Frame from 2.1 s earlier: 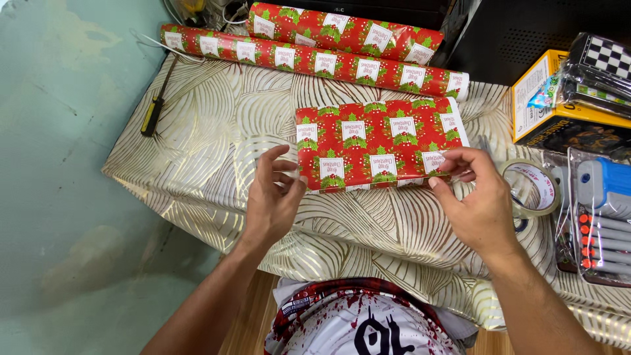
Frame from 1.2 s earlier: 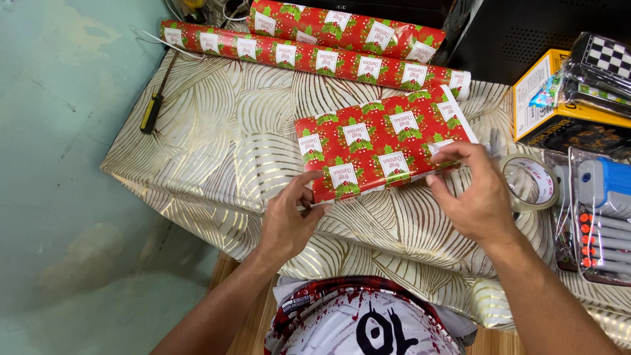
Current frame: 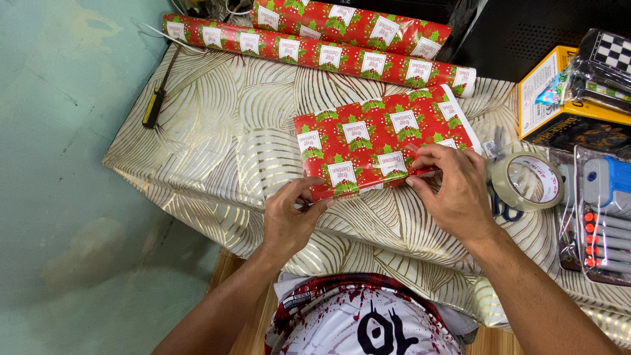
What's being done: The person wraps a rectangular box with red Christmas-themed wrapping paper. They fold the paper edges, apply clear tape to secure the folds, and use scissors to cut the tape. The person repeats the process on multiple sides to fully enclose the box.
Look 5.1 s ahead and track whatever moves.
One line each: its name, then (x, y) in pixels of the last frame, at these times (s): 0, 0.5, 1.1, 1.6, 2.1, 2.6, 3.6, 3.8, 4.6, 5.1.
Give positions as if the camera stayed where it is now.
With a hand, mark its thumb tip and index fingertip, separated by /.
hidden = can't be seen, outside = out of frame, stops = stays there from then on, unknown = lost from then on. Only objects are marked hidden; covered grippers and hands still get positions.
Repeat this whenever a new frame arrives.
gift in red Christmas wrapping paper: (385, 142) (383, 142) (386, 144) (387, 141) (387, 140) (386, 141) (355, 145) stops
left hand: (332, 202)/(322, 182) (330, 201)/(323, 185) (331, 181)/(333, 168) (411, 175)/(418, 140) (407, 163)/(417, 133) (448, 165)/(476, 136) (404, 163)/(411, 123) (405, 163)/(411, 118) (403, 156)/(417, 125) (411, 158)/(443, 130)
right hand: (409, 183)/(419, 155) (410, 181)/(422, 155) (488, 173)/(503, 154) (459, 216)/(467, 219) (453, 213)/(474, 202) (480, 167)/(487, 143) (446, 160)/(446, 141) (431, 170)/(429, 151) (408, 193)/(403, 177) (407, 196)/(409, 180)

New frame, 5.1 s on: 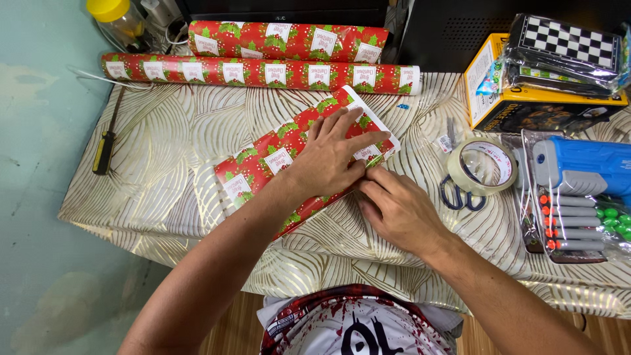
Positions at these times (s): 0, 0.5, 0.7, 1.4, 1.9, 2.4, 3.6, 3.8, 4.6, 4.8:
gift in red Christmas wrapping paper: (306, 161) (308, 158) (306, 160) (310, 169) (312, 172) (312, 174) (314, 175) (314, 175) (314, 177) (311, 180)
left hand: (362, 166)/(387, 134) (366, 174)/(386, 130) (371, 173)/(392, 124) (384, 136)/(386, 129) (386, 140)/(400, 130) (385, 141)/(407, 135) (385, 142)/(408, 136) (386, 141)/(411, 135) (386, 143)/(409, 136) (388, 146)/(410, 138)
right hand: (362, 205)/(361, 189) (406, 166)/(403, 148) (405, 157)/(401, 140) (401, 153)/(401, 139) (399, 156)/(400, 144) (393, 156)/(395, 141) (398, 157)/(399, 150) (397, 157)/(396, 144) (398, 160)/(402, 153) (407, 152)/(415, 144)

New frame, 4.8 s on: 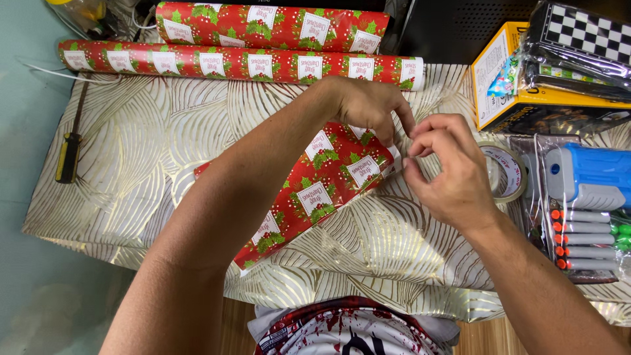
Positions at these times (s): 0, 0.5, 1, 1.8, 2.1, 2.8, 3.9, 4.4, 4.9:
left hand: (385, 148)/(410, 137) (382, 151)/(401, 139) (383, 148)/(404, 139) (381, 144)/(403, 133) (381, 146)/(403, 137) (388, 150)/(406, 138) (391, 155)/(412, 143) (392, 155)/(413, 144) (387, 185)/(387, 148)
right hand: (407, 159)/(418, 152) (390, 162)/(396, 150) (389, 161)/(395, 149) (390, 159)/(399, 142) (390, 163)/(399, 148) (393, 163)/(398, 155) (396, 173)/(398, 167) (401, 180)/(402, 173) (407, 179)/(407, 173)

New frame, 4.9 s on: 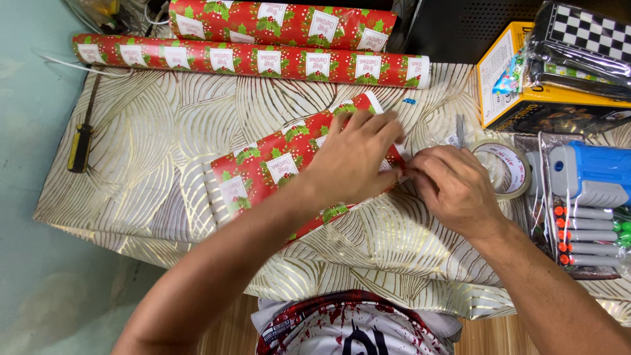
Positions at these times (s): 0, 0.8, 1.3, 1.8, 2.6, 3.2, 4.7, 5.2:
gift in red Christmas wrapping paper: (308, 168) (286, 161) stops
small strip of clear tape: hidden (369, 186) (368, 187) (368, 188) (370, 188) (376, 184) (382, 190) (389, 191)
left hand: (392, 178)/(393, 142) (358, 192)/(352, 169) (358, 194)/(350, 172) (358, 193)/(351, 172) (358, 192)/(350, 171) (362, 194)/(352, 172) stops
right hand: (412, 173)/(412, 166) (378, 185)/(374, 176) (383, 192)/(377, 182) (386, 190)/(379, 183) (376, 196)/(380, 182) (382, 191)/(378, 170) (395, 196)/(387, 170) (400, 199)/(391, 175)

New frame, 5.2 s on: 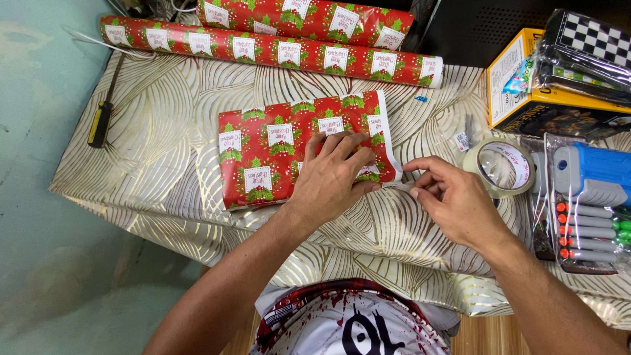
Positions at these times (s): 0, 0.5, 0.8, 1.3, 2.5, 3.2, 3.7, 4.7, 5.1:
roll of clear tape: (499, 168) (499, 168) (499, 168) (499, 168) (499, 168) (499, 168) (499, 168) (509, 167) (517, 165)
blue-handled scissors: (468, 141) (468, 141) (468, 141) (468, 141) (468, 141) (468, 141) (468, 141) (468, 141) (499, 205)
small strip of clear tape: (402, 185) (414, 188) (440, 189) (406, 223) (424, 189) (437, 185) (466, 167) (502, 161) hidden
left hand: (377, 189)/(368, 162) (379, 189)/(369, 160) (376, 193)/(367, 156) (386, 235)/(386, 211) (428, 220)/(398, 188) (436, 188)/(430, 169) (463, 168)/(458, 154) (472, 168)/(464, 143) (485, 187)/(506, 171)
right hand: (413, 193)/(405, 170) (424, 193)/(415, 174) (447, 197)/(444, 179) (431, 238)/(418, 222) (454, 217)/(447, 187) (443, 191)/(449, 157) (477, 166)/(474, 158) (505, 160)/(517, 150) (487, 202)/(497, 204)

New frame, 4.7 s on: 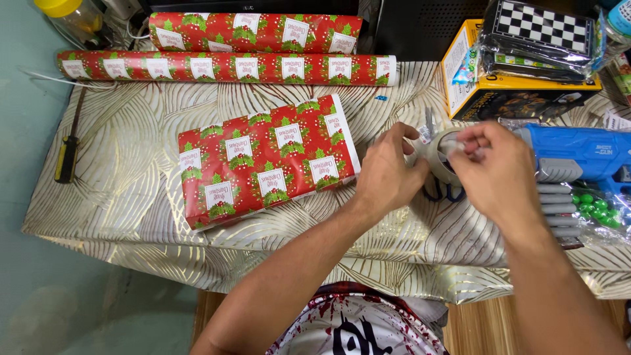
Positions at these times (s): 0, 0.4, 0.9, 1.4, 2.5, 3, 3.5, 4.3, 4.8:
gift in red Christmas wrapping paper: (267, 161) (267, 161) (267, 161) (267, 161) (250, 152) (258, 114) (263, 149) (239, 148) (250, 158)
roll of clear tape: (454, 155) (461, 152) (455, 138) (436, 141) stops
blue-handled scissors: (438, 176) (445, 194) (443, 193) (458, 208) (339, 160) stops
left hand: (421, 160)/(411, 136) (436, 176)/(452, 159) (426, 155)/(442, 141) (343, 135)/(351, 106) (189, 207)/(166, 180) (194, 169)/(170, 152) (216, 168)/(175, 134) (260, 207)/(198, 151) (207, 219)/(219, 200)
right hand: (451, 148)/(460, 137) (441, 191)/(451, 191) (444, 219)/(460, 215) (484, 248)/(500, 236) (285, 195)/(273, 165) (296, 88)/(291, 94) (310, 143)/(308, 147) (221, 109)/(211, 79) (288, 174)/(272, 134)

